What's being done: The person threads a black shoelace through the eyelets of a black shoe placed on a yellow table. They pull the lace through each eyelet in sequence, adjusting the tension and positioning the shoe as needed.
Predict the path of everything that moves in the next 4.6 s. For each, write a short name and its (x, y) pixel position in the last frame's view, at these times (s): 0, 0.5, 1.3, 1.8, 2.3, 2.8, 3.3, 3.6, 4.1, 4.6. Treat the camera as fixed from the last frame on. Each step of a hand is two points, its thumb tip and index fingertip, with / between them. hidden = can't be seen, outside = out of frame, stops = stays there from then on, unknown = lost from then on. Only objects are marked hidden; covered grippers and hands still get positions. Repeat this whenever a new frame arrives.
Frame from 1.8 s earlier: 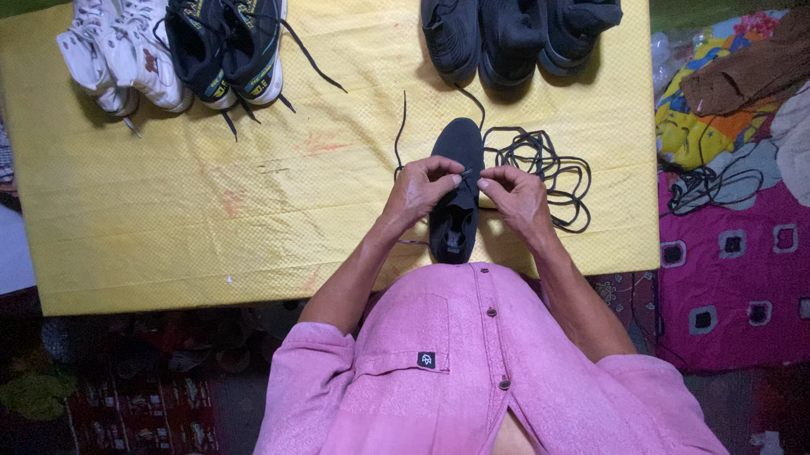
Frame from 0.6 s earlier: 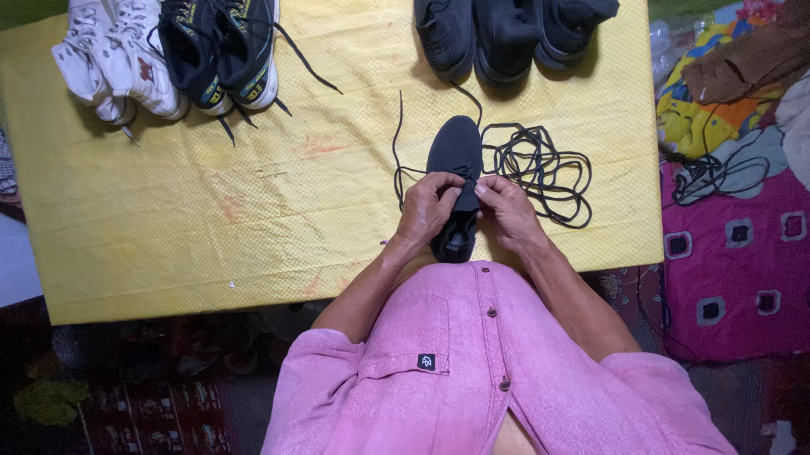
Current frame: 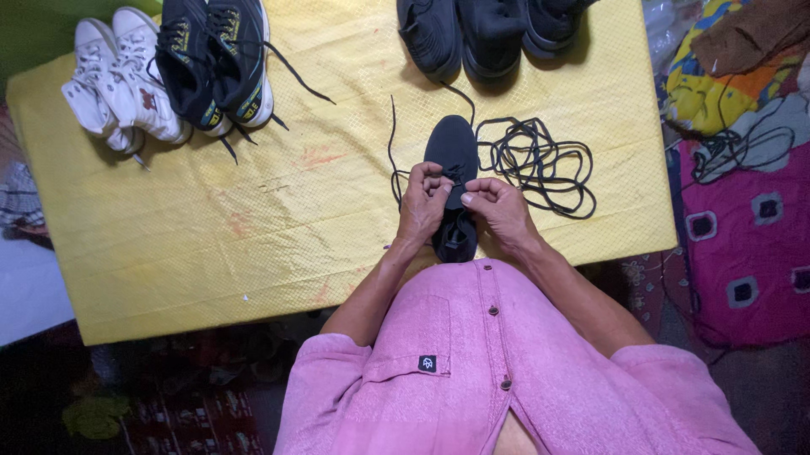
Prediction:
left hand: (447, 185)/(438, 167) (446, 186)/(432, 166) (445, 189)/(427, 170) (441, 188)/(427, 172) (438, 192)/(423, 176) (441, 190)/(425, 174) (446, 187)/(432, 171) (450, 187)/(436, 173) (451, 186)/(439, 175) (455, 184)/(443, 169)

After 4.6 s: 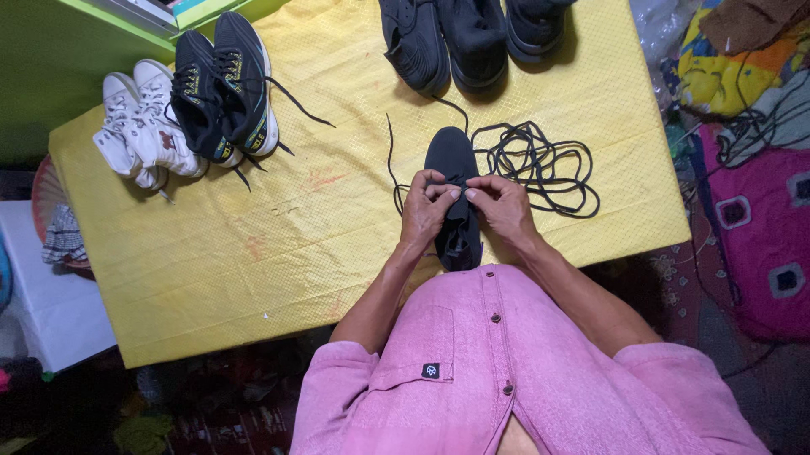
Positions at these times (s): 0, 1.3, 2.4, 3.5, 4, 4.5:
black knit shoe: (454, 197) (452, 189) (461, 188) (456, 190) (451, 194) (426, 187)
left hand: (455, 192)/(443, 179) (434, 188)/(431, 168) (437, 195)/(426, 167) (437, 182)/(428, 163) (434, 195)/(432, 178) (432, 217)/(429, 200)
right hand: (469, 194)/(467, 187) (475, 179)/(476, 167) (489, 174)/(494, 170) (486, 183)/(493, 182) (490, 189)/(495, 184) (487, 190)/(482, 186)

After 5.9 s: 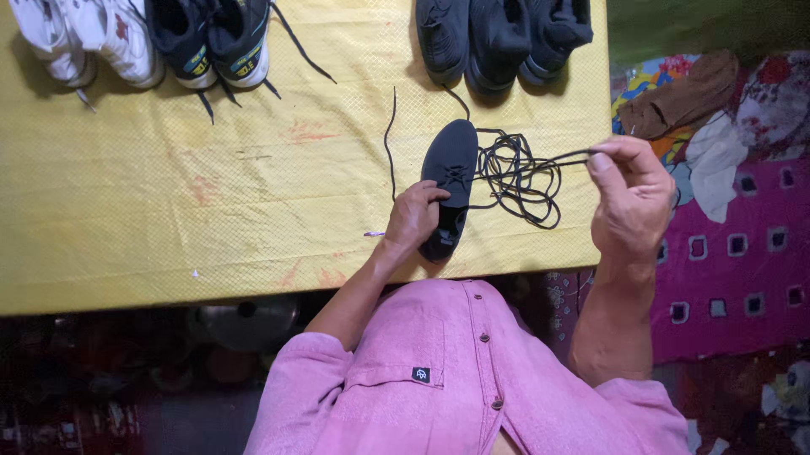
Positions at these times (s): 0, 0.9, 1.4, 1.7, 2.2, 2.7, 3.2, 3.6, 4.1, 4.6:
black knit shoe: (448, 188) (437, 188) (434, 190) (434, 193) stops
black shoelace: (483, 174) (457, 177) (432, 179) (432, 183) (435, 181) (431, 179) (430, 182) (429, 184) (431, 182) (425, 185)
left hand: (436, 197)/(447, 189) (426, 195)/(412, 174) (419, 197)/(403, 175) (418, 190)/(405, 175) (421, 187)/(406, 169) (412, 187)/(398, 173) (424, 199)/(407, 175) (421, 194)/(402, 174) (409, 192)/(392, 176) (416, 198)/(401, 176)
right hand: (596, 154)/(599, 148) (492, 155)/(499, 147) (443, 189)/(444, 181) (442, 195)/(442, 187) (452, 183)/(454, 180) (443, 186)/(444, 182) (436, 180)/(440, 178) (438, 185)/(442, 183) (437, 201)/(441, 197) (433, 187)/(437, 180)

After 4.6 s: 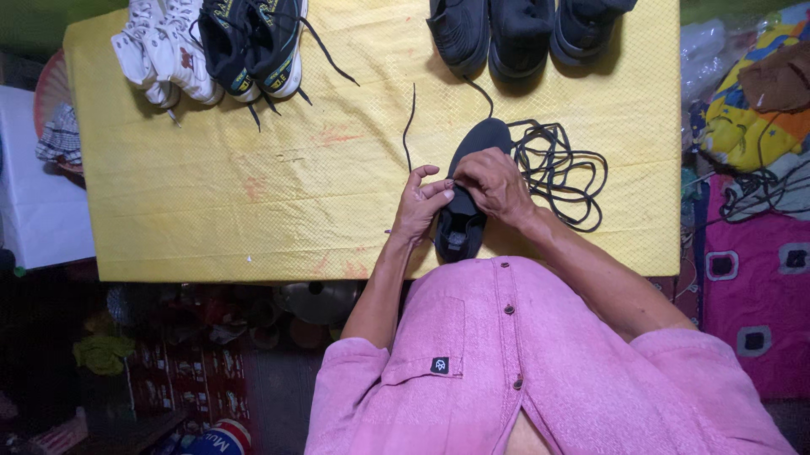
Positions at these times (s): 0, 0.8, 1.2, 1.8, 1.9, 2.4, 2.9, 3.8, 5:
black shoelace: (456, 181) (456, 184) (454, 181) (470, 177) (469, 178) (471, 182) (471, 182) (473, 181) (480, 180)
left hand: (449, 193)/(438, 170) (457, 197)/(443, 177) (459, 200)/(446, 176) (452, 200)/(456, 183) (451, 199)/(454, 178) (450, 199)/(437, 173) (454, 202)/(439, 177) (457, 202)/(444, 180) (462, 200)/(451, 180)
right hand: (459, 184)/(460, 176) (463, 183)/(462, 178) (461, 178)/(461, 174) (479, 165)/(482, 162) (476, 180)/(479, 179) (475, 189)/(479, 189) stops

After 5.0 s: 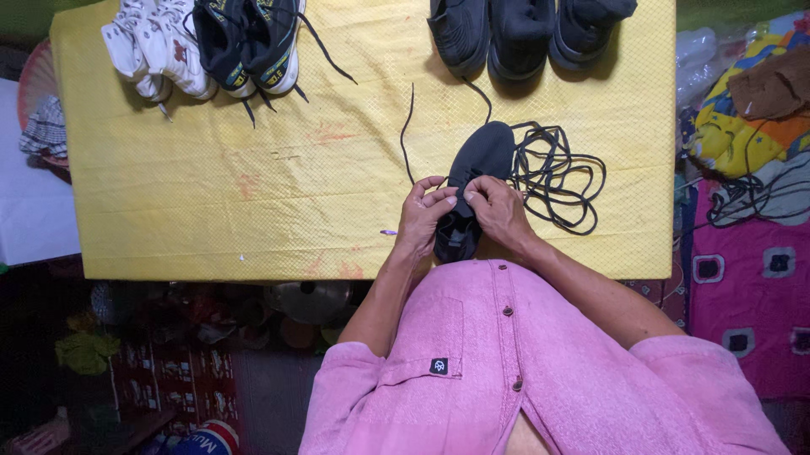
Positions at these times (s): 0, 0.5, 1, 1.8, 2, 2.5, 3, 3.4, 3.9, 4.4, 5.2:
left hand: (453, 200)/(442, 179) (453, 198)/(443, 177) (460, 199)/(449, 177) (420, 188)/(408, 175) (409, 193)/(398, 180) (425, 188)/(416, 170) (445, 187)/(442, 168) (411, 199)/(407, 183) (448, 186)/(445, 166) (402, 192)/(402, 182) (439, 197)/(441, 186)
right hand: (469, 193)/(471, 193) (469, 195)/(472, 194) (472, 191)/(473, 192) (519, 170)/(517, 151) (505, 171)/(501, 154) (497, 165)/(495, 157) (501, 160)/(499, 149) (491, 167)/(488, 154) (498, 175)/(495, 163) (500, 179)/(497, 166) (489, 175)/(498, 179)

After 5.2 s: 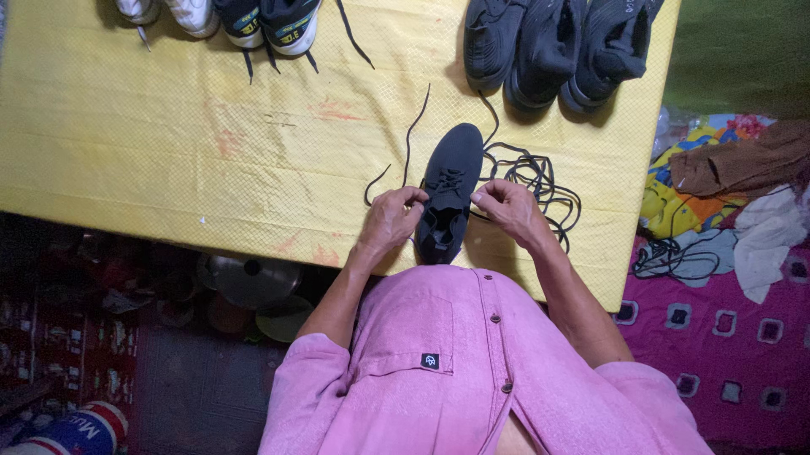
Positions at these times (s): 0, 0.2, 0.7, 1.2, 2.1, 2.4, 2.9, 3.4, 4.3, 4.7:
black knit shoe: (449, 193) (447, 195) (449, 177) (450, 176) (455, 179) (455, 179) (455, 179) (455, 179) (451, 181) (447, 178)
black shoelace: (449, 183) (449, 183) (448, 171) (450, 161) (451, 162) (443, 160) (451, 159) (454, 168) (455, 171) (448, 167)
left hand: (421, 205)/(424, 194) (425, 212)/(429, 189) (430, 202)/(427, 157) (420, 177)/(419, 152) (424, 137)/(420, 126) (428, 129)/(423, 113) (378, 129)/(367, 121) (450, 178)/(452, 148) (455, 179)/(459, 159) (439, 175)/(438, 158)
right hand: (474, 194)/(478, 200) (462, 193)/(466, 205) (467, 178)/(471, 188) (474, 169)/(476, 175) (471, 191)/(472, 185) (454, 195)/(450, 175) (488, 170)/(481, 177) (473, 178)/(468, 176) (468, 178)/(468, 181) (464, 184)/(465, 184)

